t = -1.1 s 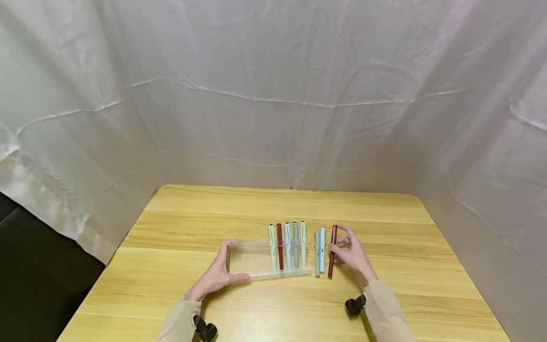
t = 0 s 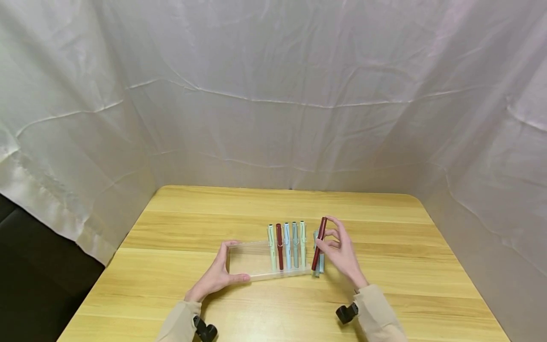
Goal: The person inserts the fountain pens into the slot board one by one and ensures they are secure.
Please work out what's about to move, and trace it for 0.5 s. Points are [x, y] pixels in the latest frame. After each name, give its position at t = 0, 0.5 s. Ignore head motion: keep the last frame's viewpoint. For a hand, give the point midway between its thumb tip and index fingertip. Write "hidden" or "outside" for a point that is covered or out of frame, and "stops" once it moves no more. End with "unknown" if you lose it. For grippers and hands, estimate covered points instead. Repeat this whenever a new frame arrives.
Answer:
dark red fountain pen: [319, 244] [306, 245]
right hand: [323, 229] [310, 231]

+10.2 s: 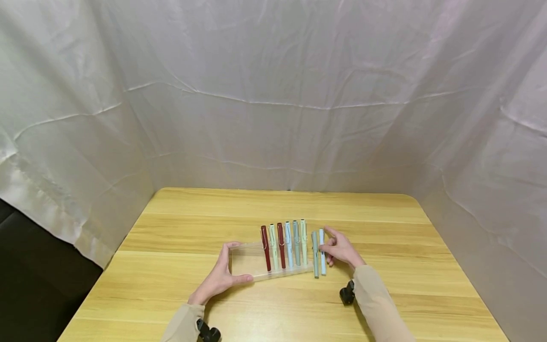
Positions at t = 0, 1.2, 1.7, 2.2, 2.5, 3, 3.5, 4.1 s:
light blue fountain pen: [322, 252] [325, 256] [324, 255] [324, 251] [323, 247] [321, 245] [316, 241] [302, 240]
right hand: [323, 238] [323, 241] [324, 239] [324, 235] [326, 232] [326, 228] [321, 225] [306, 226]

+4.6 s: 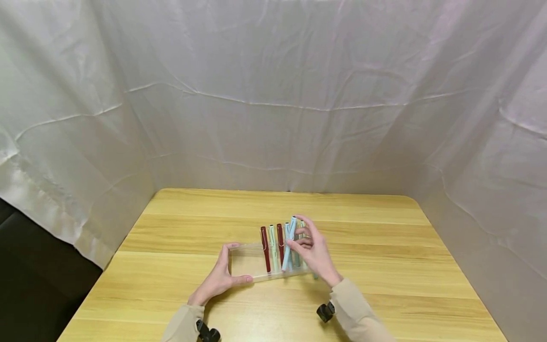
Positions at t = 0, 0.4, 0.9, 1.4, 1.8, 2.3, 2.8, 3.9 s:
light blue fountain pen: [289, 243] [280, 244] [271, 244] [264, 246] [260, 249] stops
right hand: [293, 229] [283, 231] [273, 233] [265, 235] [261, 238] [259, 242] [261, 243] [257, 238]

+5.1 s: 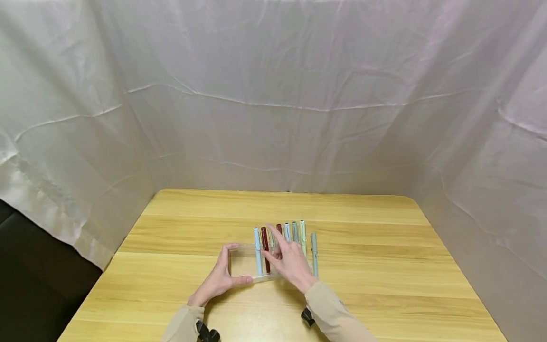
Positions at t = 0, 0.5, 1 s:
right hand: [267, 239] [282, 237] [299, 237]

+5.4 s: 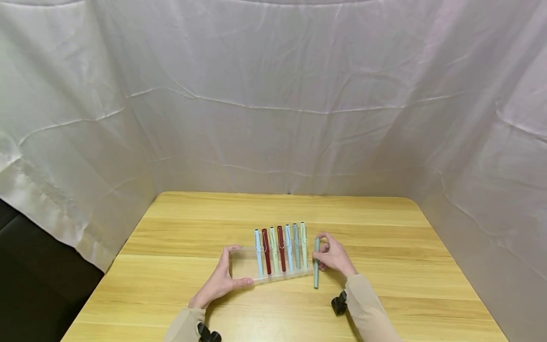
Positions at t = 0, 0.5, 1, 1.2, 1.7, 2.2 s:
grey-green fountain pen: [316, 263] [317, 260] [317, 254] [318, 252] [311, 248] [298, 245]
right hand: [316, 246] [318, 243] [319, 237] [319, 235] [313, 233] [300, 232]

